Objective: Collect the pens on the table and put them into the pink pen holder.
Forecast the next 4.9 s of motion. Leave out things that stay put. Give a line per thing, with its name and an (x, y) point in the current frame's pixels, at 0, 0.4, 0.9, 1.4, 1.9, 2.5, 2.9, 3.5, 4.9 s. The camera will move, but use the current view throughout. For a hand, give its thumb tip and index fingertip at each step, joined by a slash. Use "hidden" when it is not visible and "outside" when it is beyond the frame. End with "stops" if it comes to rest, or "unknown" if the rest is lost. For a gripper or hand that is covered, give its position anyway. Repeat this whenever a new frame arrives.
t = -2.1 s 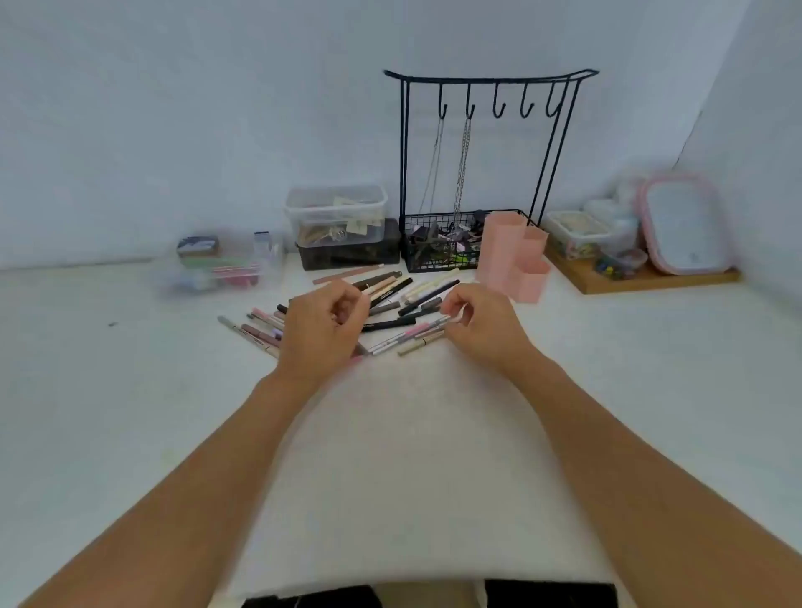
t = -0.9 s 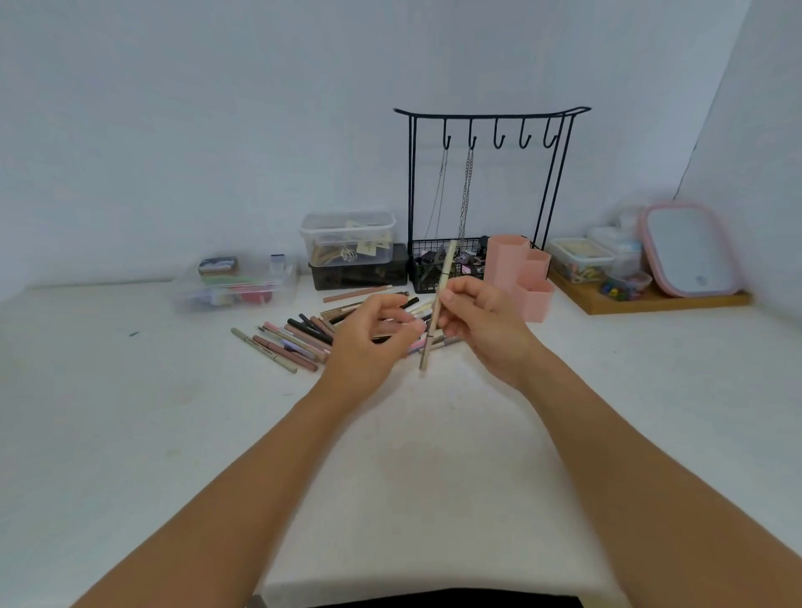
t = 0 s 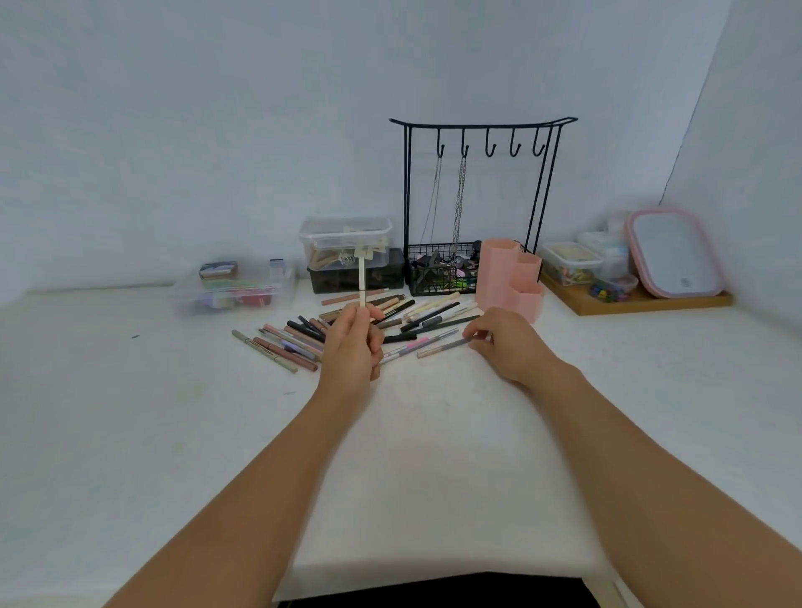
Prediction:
bunch of assorted pens: hidden hidden (390, 307) (360, 294) (347, 296) (385, 305) (382, 304) (356, 299) (356, 300)
beige pen: (362, 298) (371, 303) (393, 301) (362, 292) (349, 290) (387, 291) hidden hidden hidden
gray pen: (451, 345) (439, 299) (389, 315) (357, 298) (342, 296) hidden hidden hidden hidden
silver pen: (411, 347) (411, 347) (411, 347) (411, 347) (430, 326) (391, 291) (381, 303) hidden hidden
white pen with pink cap: (407, 351) (407, 351) (407, 351) (407, 351) (407, 351) hidden hidden (409, 357) (358, 293)
left hand: (362, 313)/(384, 321) (394, 327)/(394, 330) (397, 344)/(408, 336) (378, 309)/(383, 323) (368, 314)/(367, 332) (404, 355)/(403, 340) (391, 339)/(401, 329) (383, 316)/(370, 336) (381, 315)/(383, 319)
right hand: (470, 340)/(463, 337) (441, 310)/(438, 318) (392, 338)/(388, 335) (435, 340)/(425, 326) (447, 329)/(443, 333) (389, 325)/(385, 326) (392, 323)/(390, 322) (436, 344)/(430, 349) (411, 339)/(413, 323)

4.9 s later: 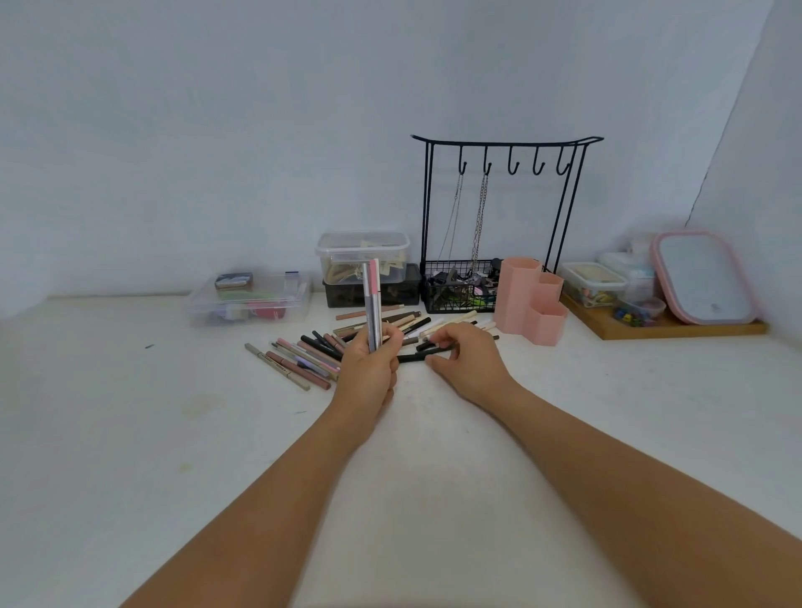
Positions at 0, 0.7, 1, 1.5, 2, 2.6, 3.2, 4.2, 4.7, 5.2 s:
bunch of assorted pens: (373, 317) (370, 314) (370, 314) (377, 316) (389, 320) (391, 318) (401, 324) (382, 322) (404, 322) (390, 320)
white pen with pink cap: (376, 311) (372, 307) (373, 307) (377, 304) (397, 302) (399, 300) hidden hidden hidden hidden
black pen: (419, 356) (455, 317) (396, 297) (363, 335) (387, 320) (392, 318) (400, 326) hidden hidden hidden
dark green pen: (448, 352) (448, 352) (448, 352) (448, 352) (460, 360) (432, 305) (412, 317) (392, 312) hidden hidden
white pen with gray cap: hidden (461, 338) (461, 338) (461, 338) (461, 338) hidden hidden (457, 352) (430, 328) (402, 323)
left hand: (398, 333)/(400, 338) (394, 326)/(393, 348) (411, 326)/(405, 332) (393, 319)/(403, 359) (416, 327)/(400, 354) (410, 319)/(411, 351) (436, 355)/(420, 360) (413, 335)/(403, 355) (423, 328)/(436, 356) (421, 329)/(399, 354)
right hand: (427, 358)/(430, 342) (485, 337)/(480, 338) (421, 347)/(413, 345) (408, 369)/(412, 369) (479, 354)/(472, 352) (428, 319)/(426, 319) (414, 342)/(413, 343) (462, 346)/(454, 349) (435, 310)/(431, 312) (464, 323)/(458, 302)

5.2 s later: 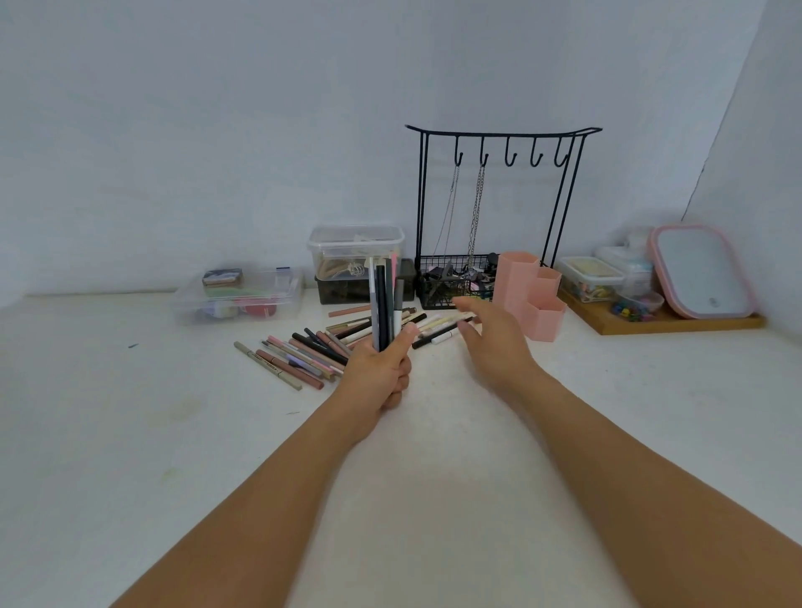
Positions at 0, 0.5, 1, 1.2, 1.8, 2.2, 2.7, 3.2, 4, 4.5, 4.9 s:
white pen: (447, 336) (447, 339) (447, 308) (435, 316) (405, 321) (384, 319) (382, 320) (384, 320) hidden hidden hidden
white pen with clear cap: hidden hidden hidden hidden hidden (428, 330) (437, 335) (453, 337) (417, 327) (402, 335) (390, 317)
left hand: (417, 326)/(395, 352) (411, 321)/(396, 355) (412, 321)/(413, 347) (410, 325)/(414, 357) (426, 322)/(408, 359) (410, 331)/(395, 357) (409, 326)/(398, 355) (410, 325)/(399, 355) (424, 320)/(429, 362) (425, 331)/(416, 342) (411, 323)/(406, 342)
right hand: (461, 320)/(454, 298) (465, 339)/(451, 325) (445, 299)/(445, 303) (438, 294)/(432, 297) (411, 321)/(403, 317) (452, 341)/(440, 315) (442, 339)/(440, 331) (444, 336)/(447, 342) (410, 309)/(406, 322) (460, 320)/(458, 307) (467, 343)/(461, 347)

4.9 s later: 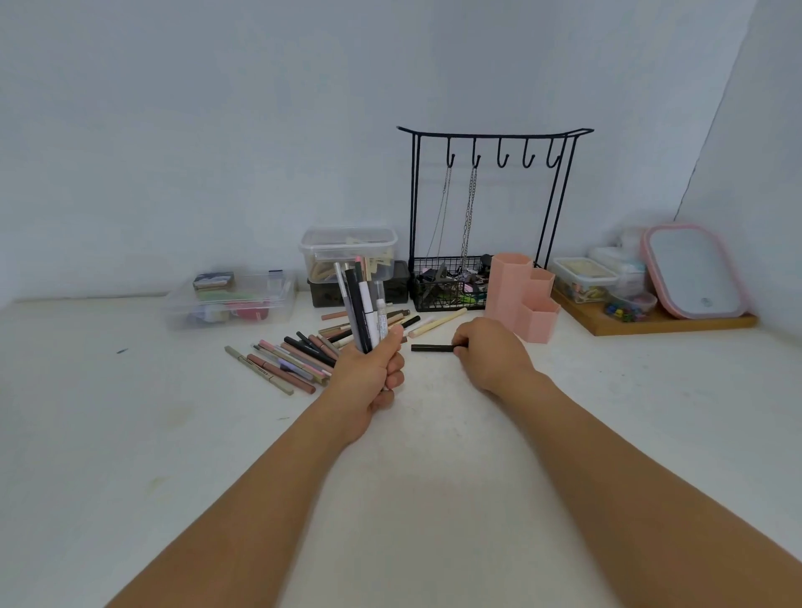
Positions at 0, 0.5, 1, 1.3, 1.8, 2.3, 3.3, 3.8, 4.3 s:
bunch of assorted pens: (365, 320) (372, 319) (379, 328) (368, 320) (368, 323) (364, 313) (341, 306) (349, 312) (351, 310)
black marker pen: (441, 347) (426, 307) (396, 334) (384, 316) (376, 327) (374, 308) hidden hidden hidden
cream pen: (439, 322) (439, 322) (439, 322) (439, 322) (427, 329) (429, 291) (360, 313) (370, 325) hidden
white pen: hidden hidden hidden hidden hidden (415, 326) (415, 326) (409, 328) (435, 313)
left hand: (404, 325)/(399, 345) (409, 322)/(398, 352) (412, 326)/(412, 354) (410, 323)/(399, 347) (407, 325)/(400, 350) (400, 314)/(401, 340) (385, 323)/(374, 328) (389, 327)/(383, 336) (390, 309)/(388, 330)
right hand: (461, 345)/(455, 350) (418, 308)/(416, 315) (396, 340)/(391, 339) (432, 336)/(424, 326) (442, 330)/(430, 323) (434, 295)/(433, 301) (429, 281)/(422, 272) (424, 336)/(413, 325) (450, 319)/(455, 321)

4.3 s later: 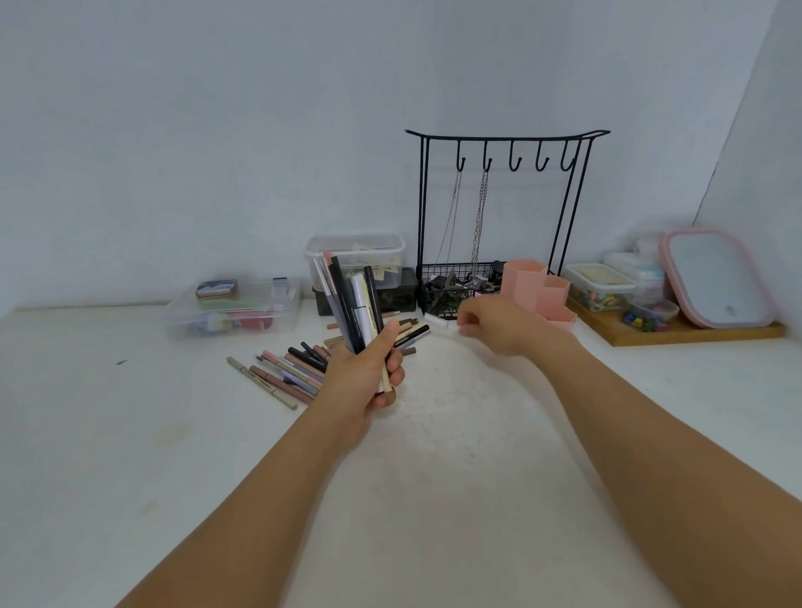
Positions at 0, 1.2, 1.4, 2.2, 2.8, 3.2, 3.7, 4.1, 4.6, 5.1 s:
pink pen holder: (535, 293) (535, 293) (535, 293) (535, 293) (535, 293) (535, 293) (535, 293) (530, 301) (542, 361) (542, 361)
bunch of assorted pens: (357, 321) (354, 321) (347, 316) (354, 321) (346, 324) (352, 318) (374, 328) (385, 324) (407, 333) (460, 330)
white pen: (445, 323) (370, 327) (361, 321) (367, 322) hidden hidden hidden hidden hidden hidden
brown pen: (407, 351) (407, 351) (407, 351) (418, 336) (391, 300) (379, 318) (393, 331) (403, 334) (425, 349) hidden
left hand: (399, 320)/(396, 342) (407, 339)/(399, 339) (397, 329)/(387, 347) (405, 332)/(388, 344) (392, 317)/(389, 342) (394, 312)/(400, 334) (415, 332)/(414, 350) (431, 340)/(418, 346) (452, 371)/(431, 377) (466, 390)/(458, 339)
right hand: (461, 329)/(465, 331) (381, 297)/(376, 312) (390, 324)/(386, 321) (437, 333)/(434, 334) (399, 326)/(390, 324) (394, 340)/(392, 331) (409, 351)/(410, 344) (545, 334)/(548, 338) (461, 299)/(457, 307) (428, 306)/(433, 321)

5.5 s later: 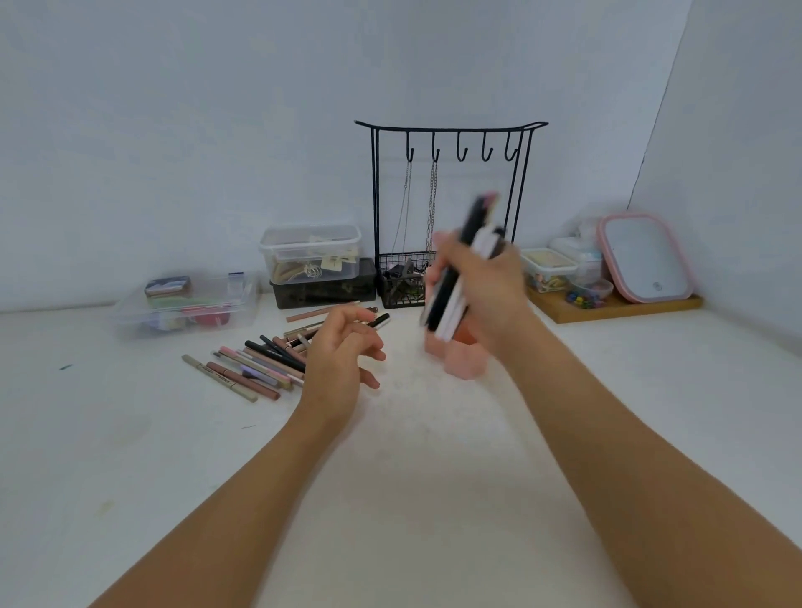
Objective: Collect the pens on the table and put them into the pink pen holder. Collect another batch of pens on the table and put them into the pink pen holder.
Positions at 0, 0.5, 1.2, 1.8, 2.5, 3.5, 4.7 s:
pink pen holder: (459, 350) (459, 350) (464, 316) (469, 297) stops
bunch of assorted pens: (462, 268) (513, 249) (489, 264) stops
dusty pink pen: (321, 311) (321, 311) (321, 311) (321, 311) (304, 310) hidden (348, 322)
silver-gray pen: (309, 351) (309, 351) (309, 351) (309, 351) (309, 351) (352, 380) (358, 327)
left hand: (365, 341)/(376, 320) (375, 347)/(389, 336) (378, 348)/(389, 336) (356, 328)/(367, 328) (274, 315)/(283, 319) (393, 401)/(369, 369) (368, 341)/(343, 340)
right hand: (436, 240)/(443, 248) (495, 226)/(503, 230) (446, 321)/(517, 287) (478, 275)/(549, 274) (323, 315)/(327, 324) (403, 320)/(403, 332) (370, 351)/(377, 364)

